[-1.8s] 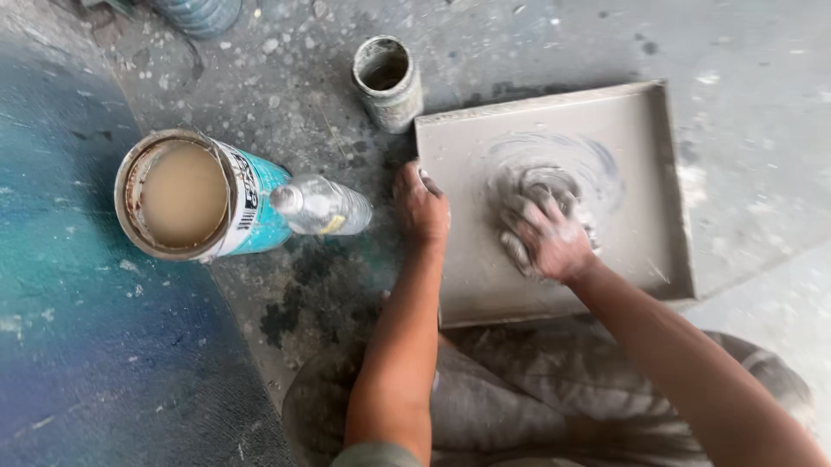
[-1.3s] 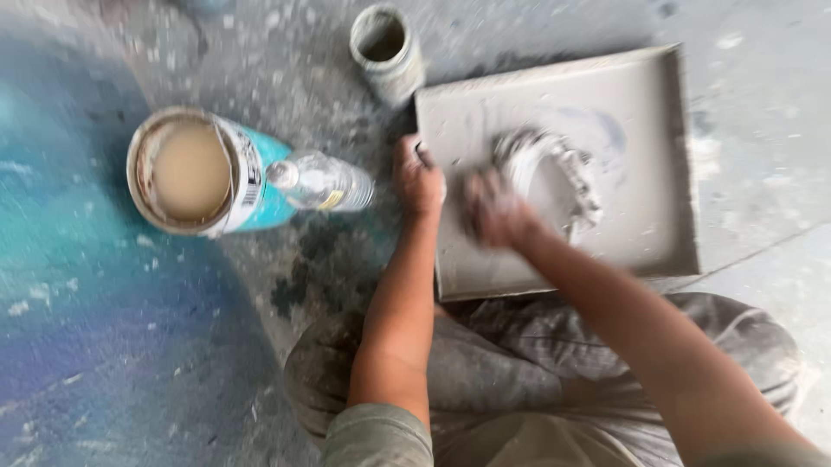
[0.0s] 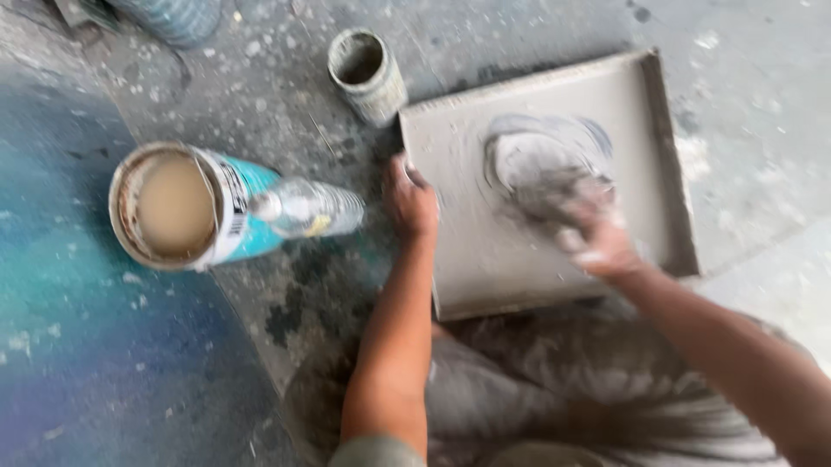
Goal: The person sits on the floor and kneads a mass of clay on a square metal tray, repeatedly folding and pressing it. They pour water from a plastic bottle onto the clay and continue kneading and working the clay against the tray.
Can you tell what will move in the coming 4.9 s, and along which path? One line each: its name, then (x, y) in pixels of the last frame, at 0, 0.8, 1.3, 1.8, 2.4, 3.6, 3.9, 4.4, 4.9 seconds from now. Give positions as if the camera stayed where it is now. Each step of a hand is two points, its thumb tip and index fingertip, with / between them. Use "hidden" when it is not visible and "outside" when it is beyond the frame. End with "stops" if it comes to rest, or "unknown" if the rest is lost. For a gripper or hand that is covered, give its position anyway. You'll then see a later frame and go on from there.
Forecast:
lump of wet grey clay: (556, 184) (564, 198) (539, 169) (554, 180) (549, 194) (540, 211) (493, 197) (535, 210) (522, 216)
right hand: (554, 227)/(547, 195) (570, 262)/(554, 237) (443, 180)/(440, 151) (534, 243)/(513, 222) (510, 255)/(489, 235) (508, 241)/(503, 213) (444, 171)/(439, 136) (531, 232)/(505, 204) (498, 186)/(486, 165)

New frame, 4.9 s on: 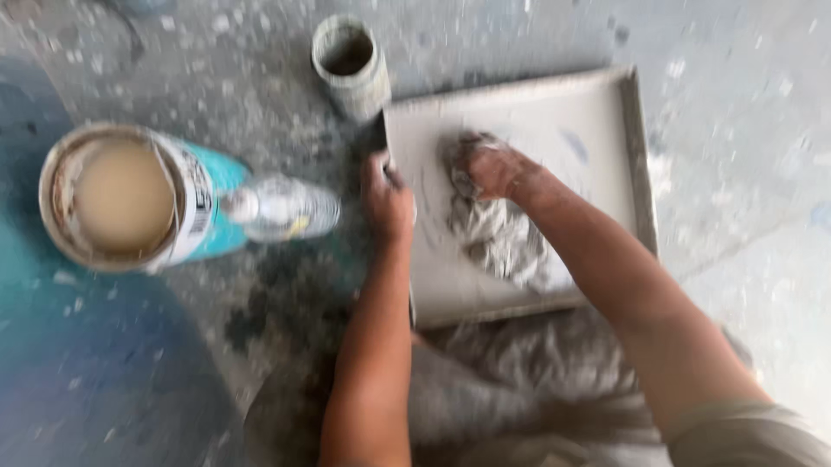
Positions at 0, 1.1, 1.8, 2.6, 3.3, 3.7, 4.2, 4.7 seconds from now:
lump of wet grey clay: (496, 223) (479, 221) (483, 220) (486, 222) (486, 222) (486, 222) (485, 217) (479, 207)
right hand: (472, 192)/(462, 170) (502, 201)/(503, 196) (548, 213)/(536, 210) (557, 153)/(577, 121) (516, 166)/(518, 167) (523, 176)/(503, 160) (522, 248)/(533, 232) (469, 170)/(467, 144)

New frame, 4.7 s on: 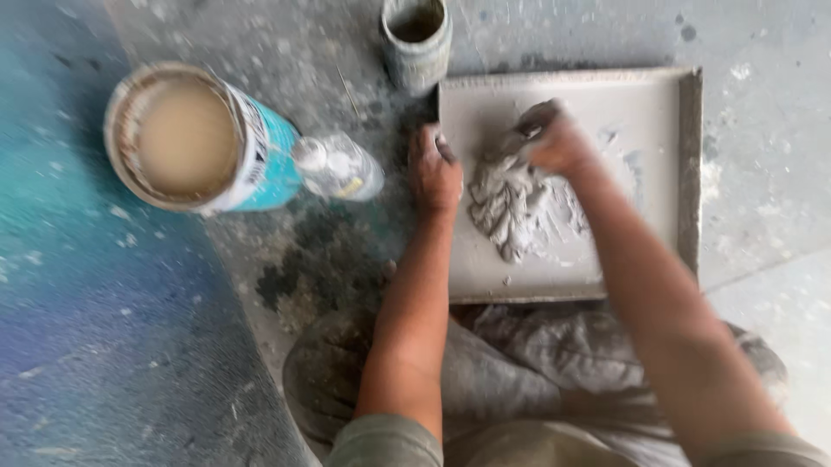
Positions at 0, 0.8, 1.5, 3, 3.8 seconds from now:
lump of wet grey clay: (519, 195) (536, 212) (571, 218) (561, 210) (554, 197)
right hand: (512, 157)/(512, 131) (503, 187)/(506, 169) (580, 261)/(584, 207) (617, 268)/(602, 258) (501, 271)/(472, 261)

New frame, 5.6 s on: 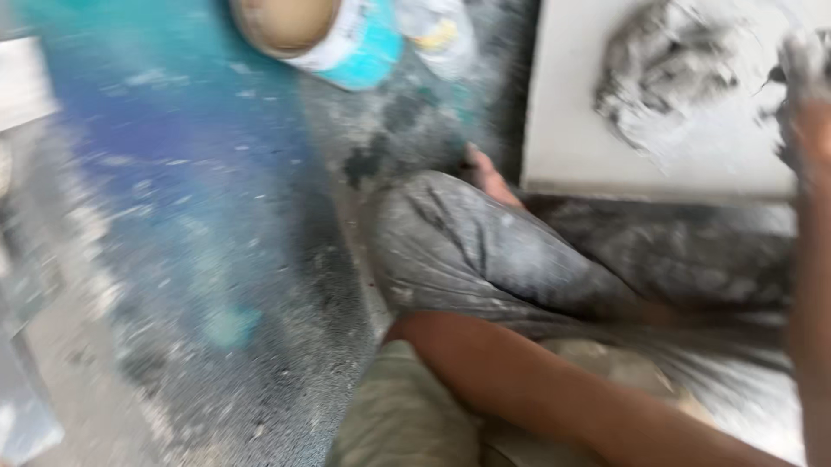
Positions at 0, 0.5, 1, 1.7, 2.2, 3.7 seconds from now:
lump of wet grey clay: (669, 71) (665, 78) (634, 89) (636, 70) (683, 71) (693, 84)
right hand: (755, 113)/(798, 69) (715, 52)/(730, 25) (573, 131)/(568, 112) (563, 29)/outside (704, 162)/(686, 128) (764, 156)/(733, 158)

